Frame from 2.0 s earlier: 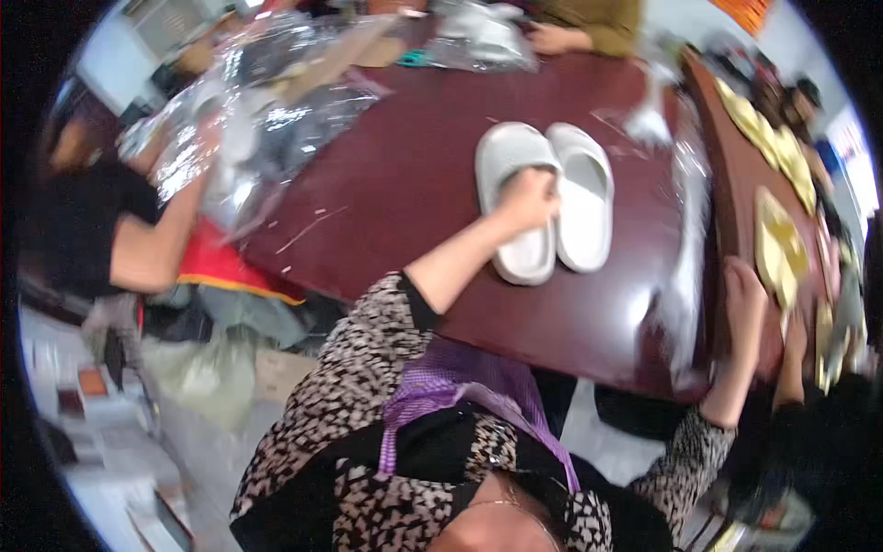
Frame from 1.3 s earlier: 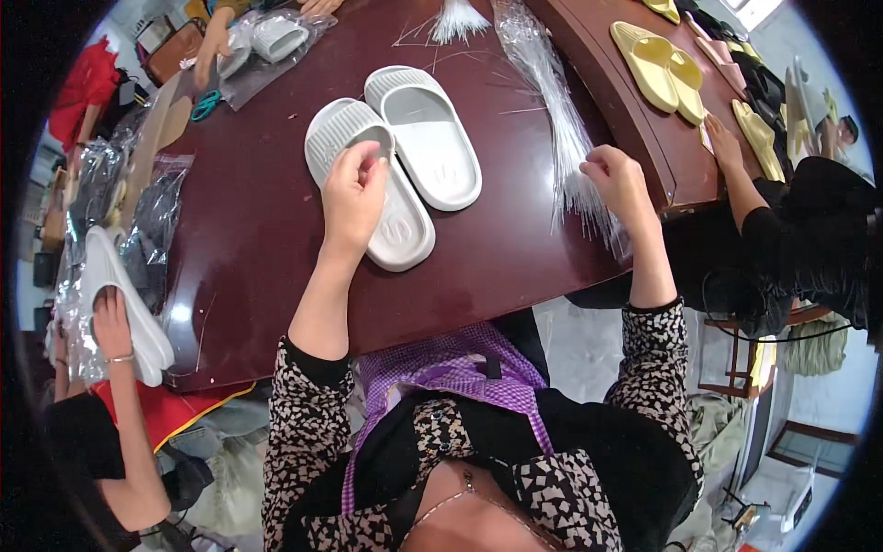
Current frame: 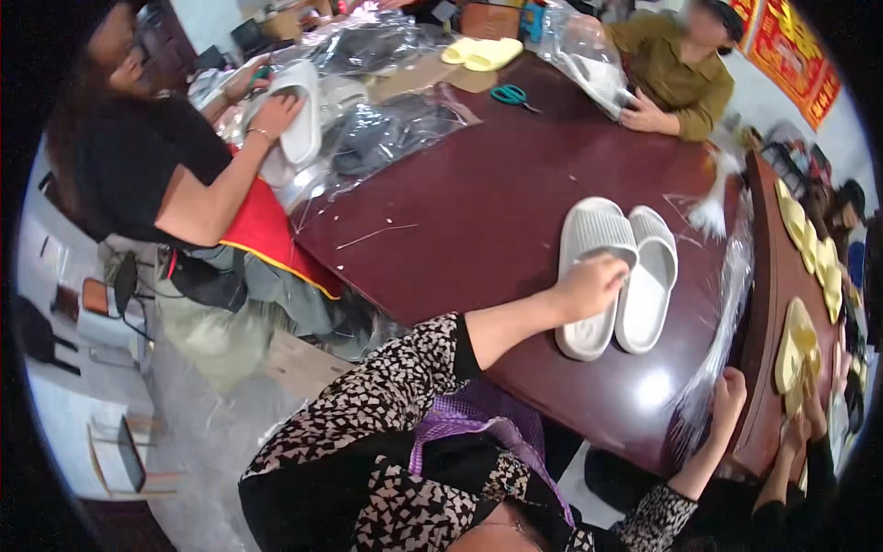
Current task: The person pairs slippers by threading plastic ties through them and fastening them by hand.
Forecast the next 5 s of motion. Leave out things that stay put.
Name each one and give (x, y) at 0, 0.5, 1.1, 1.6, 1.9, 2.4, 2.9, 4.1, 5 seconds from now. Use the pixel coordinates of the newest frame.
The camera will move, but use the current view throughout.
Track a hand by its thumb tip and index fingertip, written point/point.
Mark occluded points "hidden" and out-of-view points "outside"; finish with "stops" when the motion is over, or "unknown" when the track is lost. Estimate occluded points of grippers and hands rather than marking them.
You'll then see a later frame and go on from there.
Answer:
thin plastic tie: hidden hidden (648, 422) (644, 411) (642, 413) (678, 383) (637, 372) (433, 294) (450, 295)
left hand: (616, 281)/(624, 274) (618, 280)/(624, 271) (632, 349)/(640, 338) (630, 411)/(649, 411) (633, 412)/(647, 416) (647, 396)/(654, 396) (598, 371)/(604, 369) (421, 249)/(429, 249) (449, 271)/(454, 275)
right hand: (725, 375)/(727, 368) (717, 382)/(718, 376) (665, 392)/(668, 387) (658, 390)/(661, 384) (659, 389)/(662, 383) (692, 361)/(713, 338) (694, 340)/(705, 317) (690, 317)/(691, 298) (626, 263)/(636, 241)

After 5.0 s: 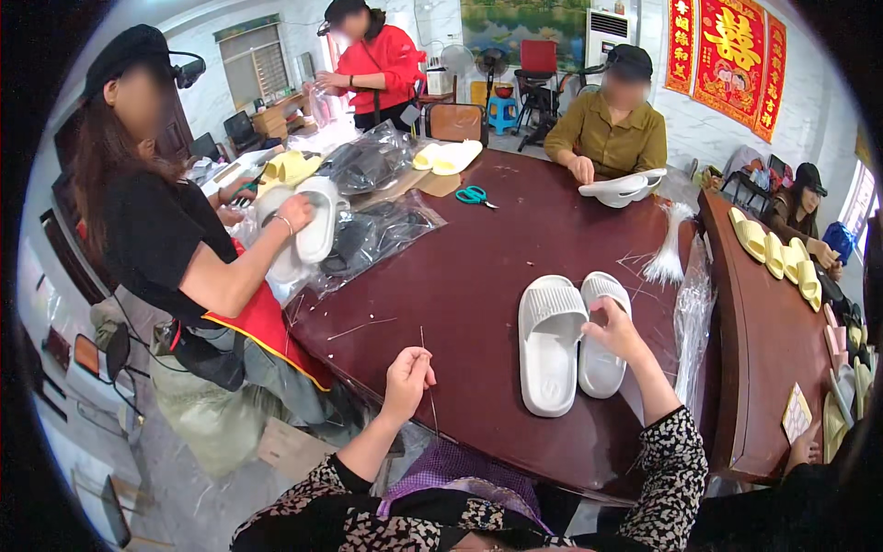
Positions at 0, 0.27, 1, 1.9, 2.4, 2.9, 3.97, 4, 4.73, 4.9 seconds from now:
white slipper: (550, 345) (549, 338) (698, 325) (764, 371) (764, 371) (764, 371) hidden hidden hidden hidden
white slipper: (603, 335) (603, 333) (740, 323) (785, 403) (785, 403) hidden hidden hidden hidden hidden
white slipper: (279, 235) (279, 235) (279, 235) (279, 235) (425, 287) (457, 283) (545, 359) (545, 359) (539, 359) (560, 377)
white slipper: (316, 218) (316, 218) (316, 218) (316, 218) (316, 218) (501, 314) (596, 381) (596, 381) (582, 389) (613, 376)
thin plastic tie: (428, 375) (427, 379) (426, 378) (531, 384) (611, 352) (607, 356) (628, 380) (628, 379) (472, 357) (465, 354)
left hand: (425, 355)/(430, 358) (424, 355)/(430, 359) (424, 356)/(428, 358) (535, 377)/(540, 375) (431, 308)/(423, 296) (486, 289)/(473, 286) (584, 414)/(592, 415) (581, 416)/(588, 417) (466, 365)/(473, 370) (458, 371)/(464, 374)
right hand: (587, 326)/(593, 305) (582, 318)/(583, 295) (733, 302)/(733, 286) (527, 404)/(515, 395) (603, 359)/(592, 361) (606, 358)/(595, 358) (648, 362)/(634, 354) (648, 364)/(634, 355) (565, 359)/(574, 354) (587, 355)/(595, 355)

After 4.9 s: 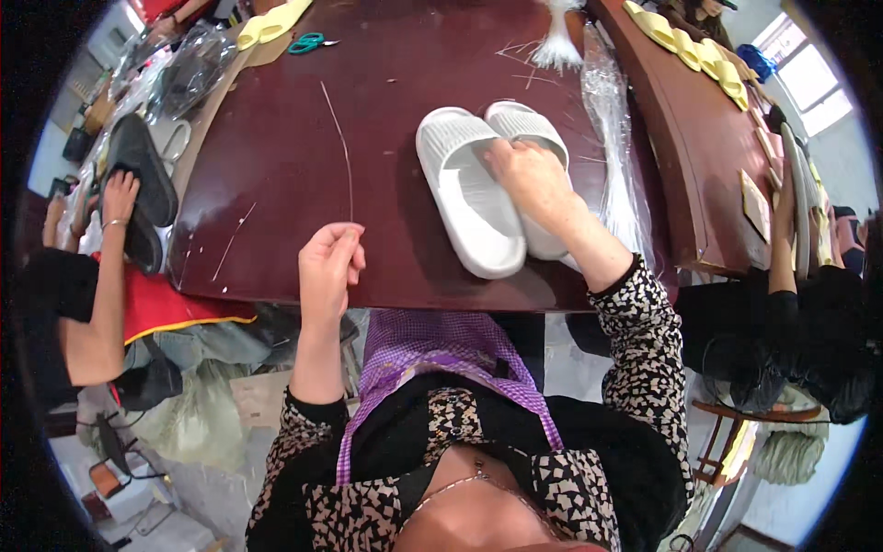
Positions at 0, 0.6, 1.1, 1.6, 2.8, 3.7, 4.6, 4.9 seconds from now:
white slipper: (469, 190) (651, 143) (692, 152) stops
white slipper: (535, 172) (695, 160) (722, 187) stops
black slipper: (134, 228) (134, 228) (134, 228) (134, 228) (134, 228) (134, 228) (134, 228) (322, 124)
thin plastic tie: (350, 207) (345, 224) (364, 217) (400, 211) hidden hidden (527, 119) (504, 138)
left hand: (352, 230)/(360, 230) (340, 245)/(346, 242) (358, 243)/(365, 241) (394, 254)/(405, 256) (541, 123)/outside (359, 215)/(359, 178) (345, 158)/(345, 151) (329, 140)/(320, 138)
right hand: (493, 158)/(503, 156) (683, 127)/(683, 131) (666, 121)/(664, 92) (437, 252)/(399, 234) (603, 139)/(587, 125) (646, 107)/(642, 91) (559, 131)/(558, 126) (541, 144)/(540, 138)

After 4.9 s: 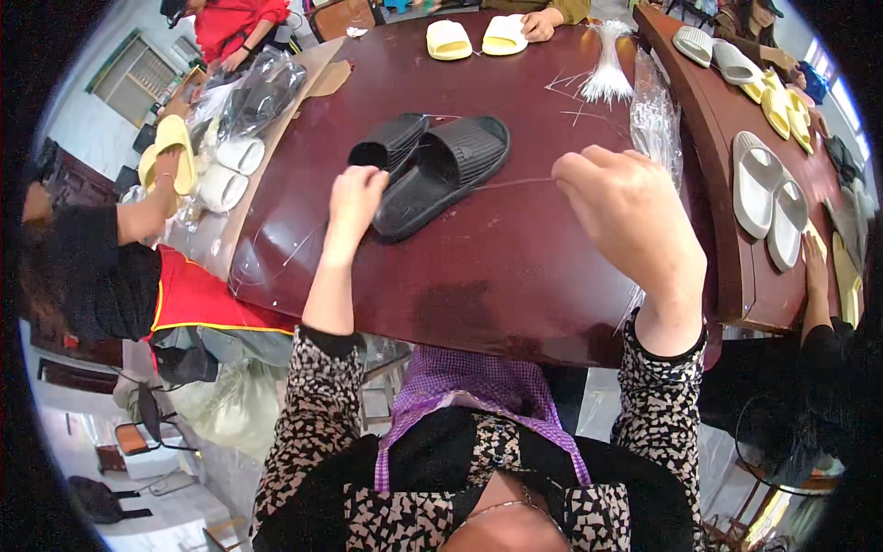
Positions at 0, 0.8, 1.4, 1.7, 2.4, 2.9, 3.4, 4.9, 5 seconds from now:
black slipper: (382, 155) (446, 163) (461, 175) (461, 175) (530, 170) (742, 195) (760, 207) stops
black slipper: (441, 175) (513, 179) (540, 192) (532, 185) (599, 180) (770, 213) (793, 217) (803, 255) (803, 255)
thin plastic tie: (538, 179) (561, 151) (493, 159) (379, 139) (410, 153) (434, 185) (445, 183) (446, 175) (445, 172)
left hand: (383, 172)/(376, 169) (489, 179)/(484, 166) (462, 160)/(464, 156) (388, 139)/(393, 141) (409, 143)/(412, 146) (429, 154)/(438, 157) (441, 161)/(450, 164) stops
right hand: (577, 186)/(576, 179) (596, 163)/(600, 160) (525, 176)/(524, 165) (510, 196)/(503, 171) (559, 146)/(569, 153) (763, 177)/(762, 175) (783, 189)/(785, 181) unknown

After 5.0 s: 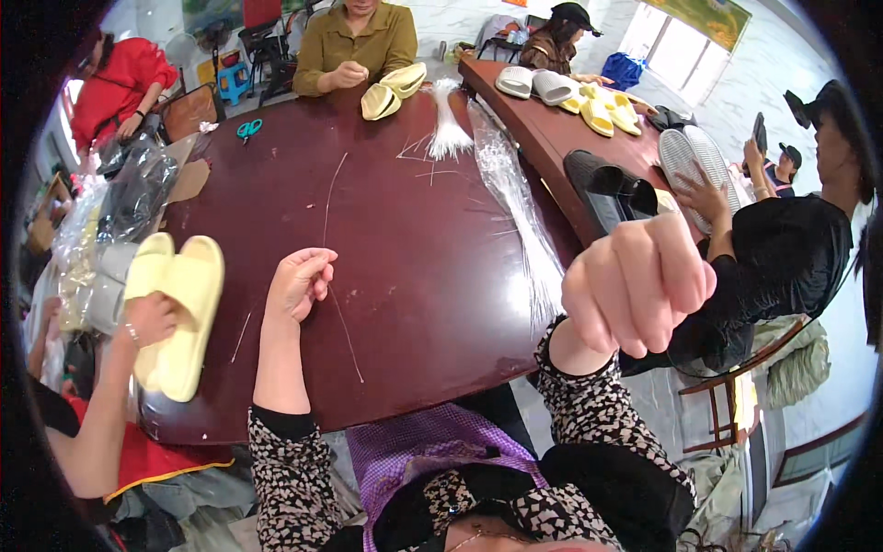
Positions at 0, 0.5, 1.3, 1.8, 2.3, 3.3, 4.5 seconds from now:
yellow slipper: (145, 297) (145, 297) (145, 297) (145, 297) hidden hidden (290, 266)
yellow slipper: (190, 316) (190, 316) (190, 316) (190, 316) (190, 316) (190, 316) (348, 255)
thin plastic tie: (326, 262) (332, 259) (329, 258) (396, 262) (441, 316) hidden (446, 241)
left hand: (325, 252)/(332, 256) (330, 262)/(338, 262) (331, 255)/(338, 257) (399, 279)/(397, 270) (808, 344)/(728, 91) outside/(818, 147) (319, 242)/(308, 250)
right hand: (721, 287)/(695, 305) (801, 247)/(792, 163) (502, 234)/(469, 224) (424, 219)/(397, 224) (438, 235)/(422, 244) (448, 239)/(435, 251) (447, 239)/(431, 249)

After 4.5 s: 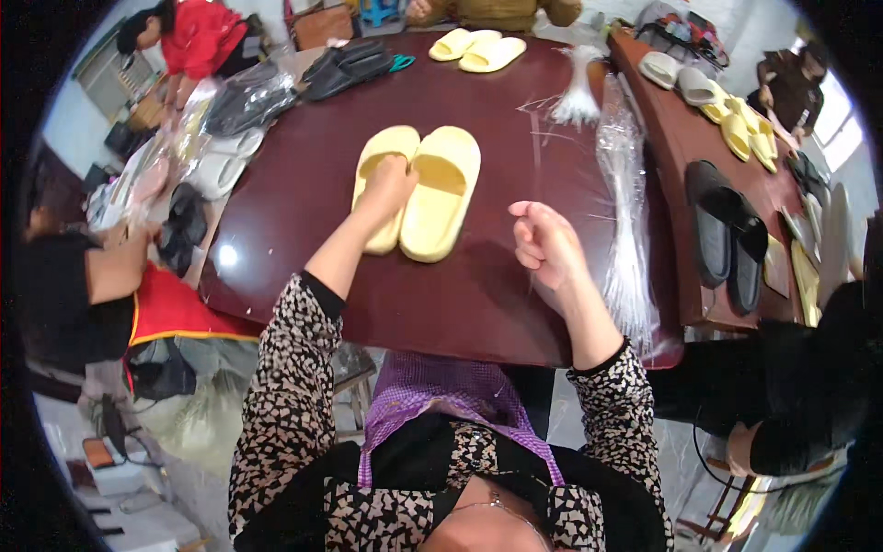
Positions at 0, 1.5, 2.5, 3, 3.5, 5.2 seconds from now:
yellow slipper: (384, 188) (474, 219) (465, 217) (580, 204) (719, 150) (713, 169)
yellow slipper: (440, 192) (536, 231) (525, 231) (642, 217) (741, 160) (761, 208)
thin plastic tie: (534, 207) (441, 161) (446, 179) (443, 190) (449, 206) (492, 263)
left hand: (414, 172)/(402, 177) (437, 165)/(440, 173) (447, 180)/(447, 188) (445, 179)/(449, 183) (453, 191)/(453, 197) (484, 256)/(482, 260)
right hand: (535, 204)/(516, 210) (501, 219)/(498, 218) (498, 213)/(499, 211) (614, 197)/(617, 195) (749, 177)/(747, 173) (496, 265)/(500, 270)

